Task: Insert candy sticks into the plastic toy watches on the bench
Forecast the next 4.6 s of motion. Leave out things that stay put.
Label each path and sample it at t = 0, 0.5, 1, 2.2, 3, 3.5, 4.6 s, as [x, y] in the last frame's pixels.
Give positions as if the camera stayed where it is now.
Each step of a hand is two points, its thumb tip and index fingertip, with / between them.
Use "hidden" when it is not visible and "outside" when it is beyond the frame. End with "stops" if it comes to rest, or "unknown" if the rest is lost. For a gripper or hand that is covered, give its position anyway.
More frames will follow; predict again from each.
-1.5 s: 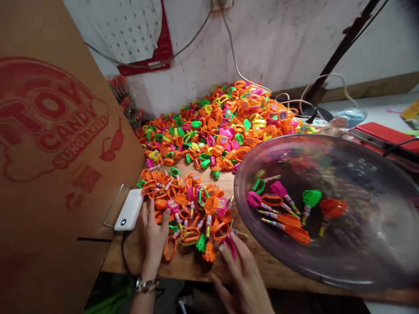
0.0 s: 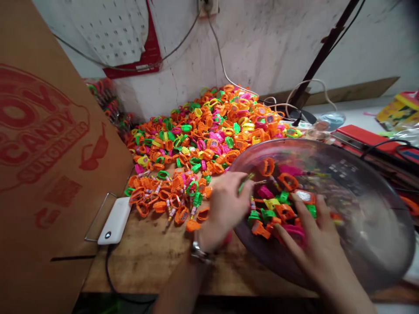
bunch of multicolored toy watches with candy sticks: [190, 199] [190, 207] [193, 212] [315, 191] [307, 211] stops
small bunch of orange toy watches with candy sticks: hidden hidden [153, 208] [153, 208] [169, 213] [169, 218] [342, 247]
orange toy watch: hidden hidden hidden hidden hidden [198, 217] [188, 242]
left hand: [245, 178]/[243, 173] [189, 188]/[190, 185] [197, 209]/[200, 194] [329, 212]/[332, 177] [176, 225]/[173, 208] [173, 224]/[171, 217] [319, 251]/[308, 184]

